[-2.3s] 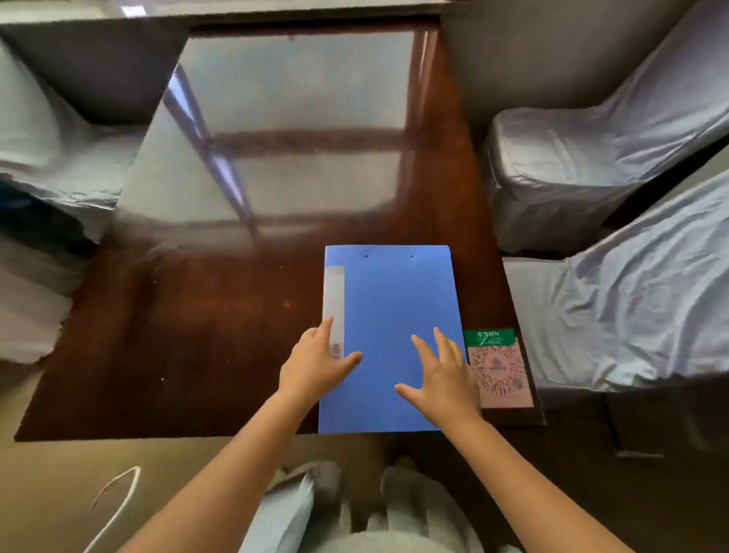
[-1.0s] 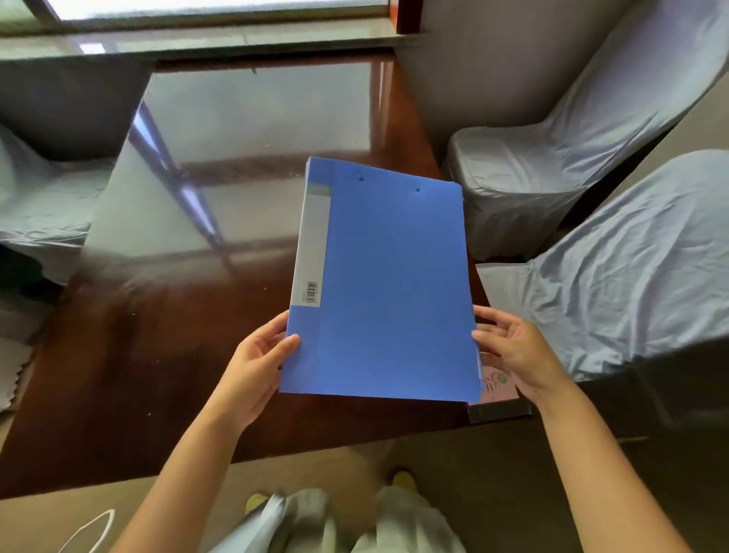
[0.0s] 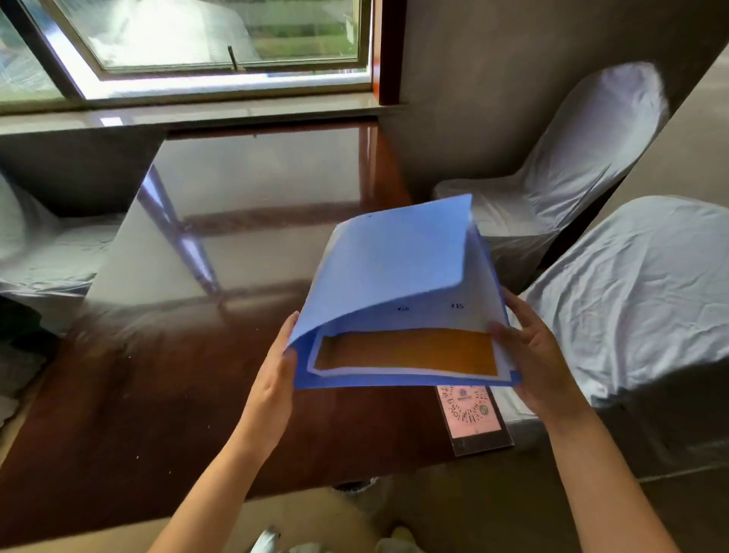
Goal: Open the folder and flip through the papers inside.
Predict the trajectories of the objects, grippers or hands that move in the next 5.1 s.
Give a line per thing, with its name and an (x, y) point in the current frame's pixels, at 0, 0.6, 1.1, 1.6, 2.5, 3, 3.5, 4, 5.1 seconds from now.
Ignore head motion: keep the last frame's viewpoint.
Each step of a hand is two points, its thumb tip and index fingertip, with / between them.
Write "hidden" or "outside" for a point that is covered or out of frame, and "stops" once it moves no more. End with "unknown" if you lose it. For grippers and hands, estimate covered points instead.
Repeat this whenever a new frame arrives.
blue folder: (399, 299) (343, 275) (336, 265) (343, 271) (363, 278) (345, 265) (343, 251) (332, 255) (322, 256)
orange-bordered menu sheet: (410, 314) (434, 279) (430, 260) (419, 260) (321, 252) (294, 248) (286, 240) (276, 246) hidden
orange-bordered menu sheet: hidden hidden (499, 247) (480, 257) (472, 287) (446, 268) (437, 254) (429, 256) (277, 247)
left hand: (300, 350)/(303, 310) (316, 353)/(311, 333) (327, 360)/(314, 337) (336, 367)/(325, 347) (354, 379)/(345, 347) (327, 361)/(318, 325) (317, 353)/(311, 316) (312, 356)/(304, 323) (313, 356)/(302, 320)
right hand: (489, 322)/(486, 285) (517, 337)/(519, 291) (497, 322)/(511, 279) (418, 316)/(463, 269) (353, 281)/(333, 255) (498, 320)/(531, 259) (507, 319)/(505, 315) (545, 265)/(534, 246) (454, 283)/(452, 242)

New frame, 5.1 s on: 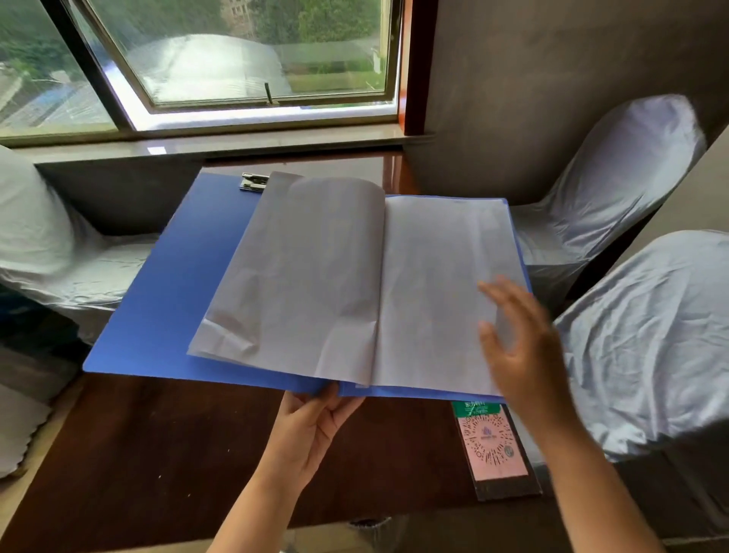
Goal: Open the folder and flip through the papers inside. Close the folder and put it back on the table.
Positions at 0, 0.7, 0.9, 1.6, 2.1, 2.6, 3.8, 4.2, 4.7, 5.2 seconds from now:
blue folder: (347, 290) (344, 281) (341, 281) (345, 286) (343, 287) (337, 285) (338, 284) (381, 306) (389, 309) (389, 326)
orange-bordered menu sheet: (305, 279) (291, 273) (289, 272) (278, 280) hidden hidden hidden hidden hidden hidden
menu sheet with drink photos and blank back: (447, 293) (449, 283) (446, 282) (383, 242) (298, 265) (287, 277) (285, 245) hidden hidden hidden
left hand: (336, 390)/(325, 352) (325, 382)/(315, 346) (323, 379)/(313, 340) (330, 385)/(324, 349) (326, 382)/(324, 344) (319, 388)/(312, 352) (271, 352)/(293, 327) (287, 362)/(308, 366) (289, 365)/(309, 362) (302, 386)/(327, 385)
right hand: (479, 322)/(477, 281) (526, 345)/(522, 339) (526, 333)/(523, 326) (388, 325)/(379, 268) (333, 368)/(309, 334) (461, 316)/(483, 274) (496, 356)/(499, 309) (485, 366)/(480, 315) (495, 342)/(473, 312) (480, 365)/(469, 359)

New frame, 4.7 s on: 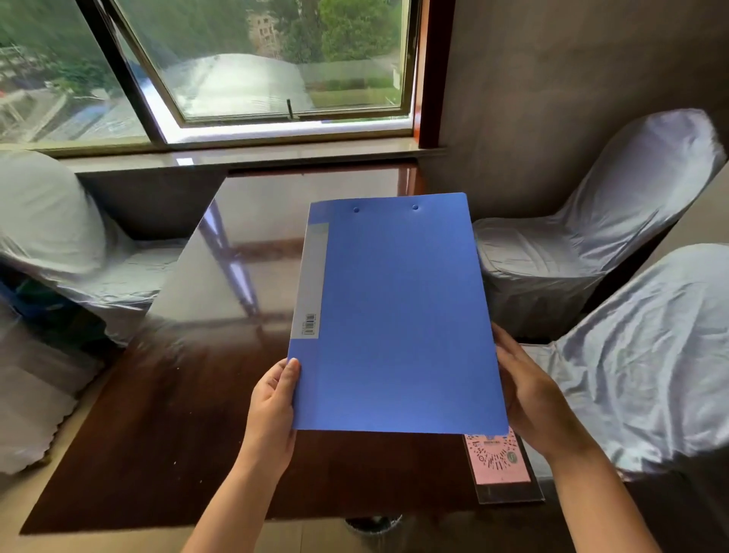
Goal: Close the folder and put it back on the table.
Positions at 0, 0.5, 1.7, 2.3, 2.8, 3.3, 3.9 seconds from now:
blue folder: (394, 310) (395, 328) (378, 391) (380, 396) (386, 405) stops
left hand: (297, 357)/(316, 356) (309, 379)/(332, 379) (334, 451)/(320, 412) (360, 529)/(357, 468) (353, 530)/(362, 482) (353, 530)/(364, 488) (357, 530)/(368, 488)
right hand: (491, 342)/(472, 313) (479, 366)/(469, 360) (437, 453)/(441, 419) (447, 519)/(435, 466) (454, 517)/(442, 477) (457, 514)/(447, 478) (460, 513)/(451, 476)

